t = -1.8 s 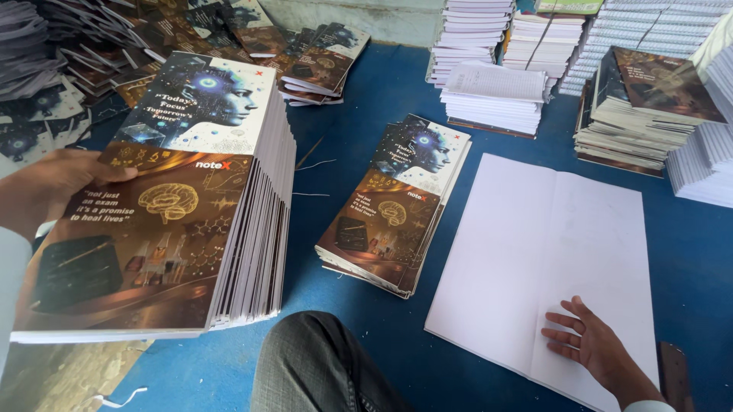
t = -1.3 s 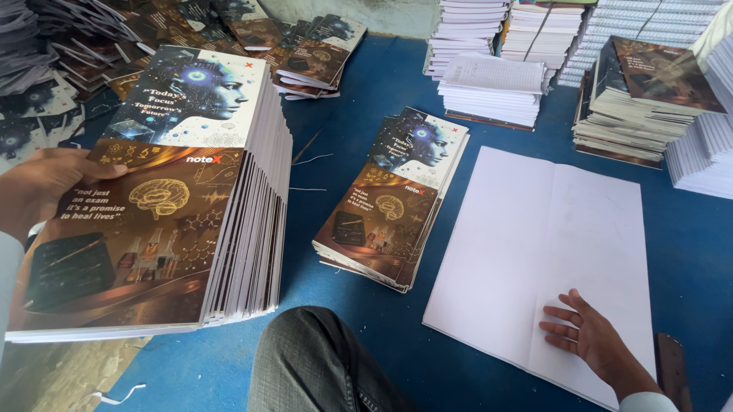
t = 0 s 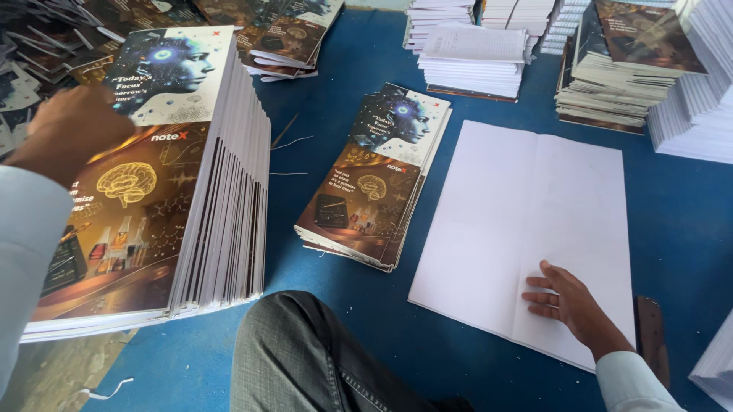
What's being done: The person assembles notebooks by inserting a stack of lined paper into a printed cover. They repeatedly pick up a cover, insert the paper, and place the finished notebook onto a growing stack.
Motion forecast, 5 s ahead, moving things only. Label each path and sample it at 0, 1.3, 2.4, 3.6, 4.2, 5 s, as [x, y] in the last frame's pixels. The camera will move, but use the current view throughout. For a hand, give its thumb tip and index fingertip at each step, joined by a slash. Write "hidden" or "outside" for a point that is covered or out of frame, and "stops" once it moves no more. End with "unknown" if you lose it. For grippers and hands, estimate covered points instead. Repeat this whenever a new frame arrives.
left hand: [125, 132]/[109, 110] [433, 240]/[430, 239] [430, 261]/[424, 262] [451, 257]/[445, 255] [460, 242]/[446, 261] [450, 260]/[442, 263]
right hand: [544, 261]/[544, 270] [529, 274]/[534, 272] [504, 293]/[521, 279] [463, 289]/[457, 287] [471, 290]/[467, 290] [588, 244]/[583, 243]

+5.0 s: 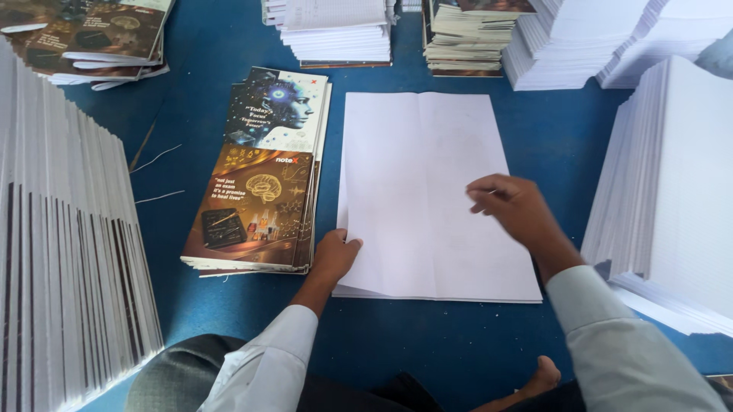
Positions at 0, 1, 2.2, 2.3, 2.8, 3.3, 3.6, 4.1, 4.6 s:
bunch of lined paper: [701, 183] [726, 174] [696, 195] [691, 191] [672, 194] [645, 170] [548, 173] [489, 175] [478, 179]
left hand: [359, 240]/[353, 245] [357, 239]/[354, 242] [354, 238]/[350, 240] [352, 238]/[345, 237] [348, 253]/[341, 248] [347, 234]/[342, 224] [344, 222]/[346, 212] [349, 226]/[348, 217] [351, 224]/[354, 214]
right hand: [473, 194]/[470, 193] [643, 201]/[669, 204] [678, 187]/[717, 208] [678, 188]/[714, 207] [688, 187]/[712, 193] [676, 164]/[688, 156] [580, 155]/[581, 141] [510, 160]/[511, 147] [497, 167]/[497, 157]

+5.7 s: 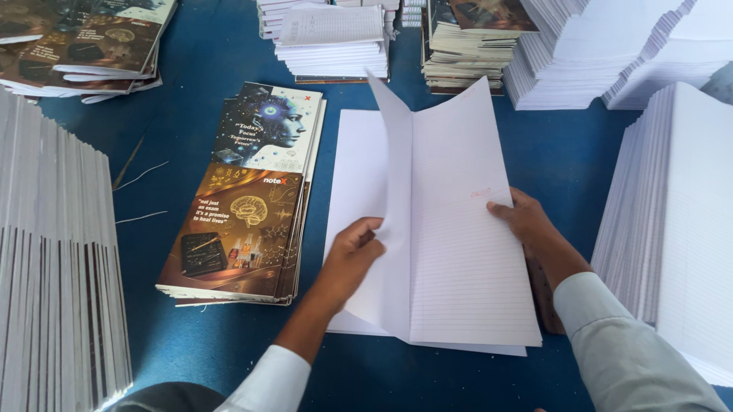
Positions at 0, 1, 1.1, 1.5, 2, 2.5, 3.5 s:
white index sheet: [403, 217] [456, 218] [457, 219] [459, 219] [458, 223] [450, 226] [441, 229]
bunch of lined paper: [467, 217] [471, 222] [472, 223] [471, 222] [462, 226] [454, 228] [446, 231]
left hand: [386, 244]/[389, 225] [505, 277]/[497, 263] [505, 280]/[497, 266] [527, 280]/[501, 276] [405, 233]/[398, 228] [401, 229]/[407, 235] [396, 243]/[400, 249]
right hand: [490, 204]/[493, 193] [500, 199]/[488, 207] [515, 191]/[485, 206] [485, 215]/[486, 209] [483, 224]/[486, 216] [474, 224]/[476, 220] [489, 200]/[465, 215]

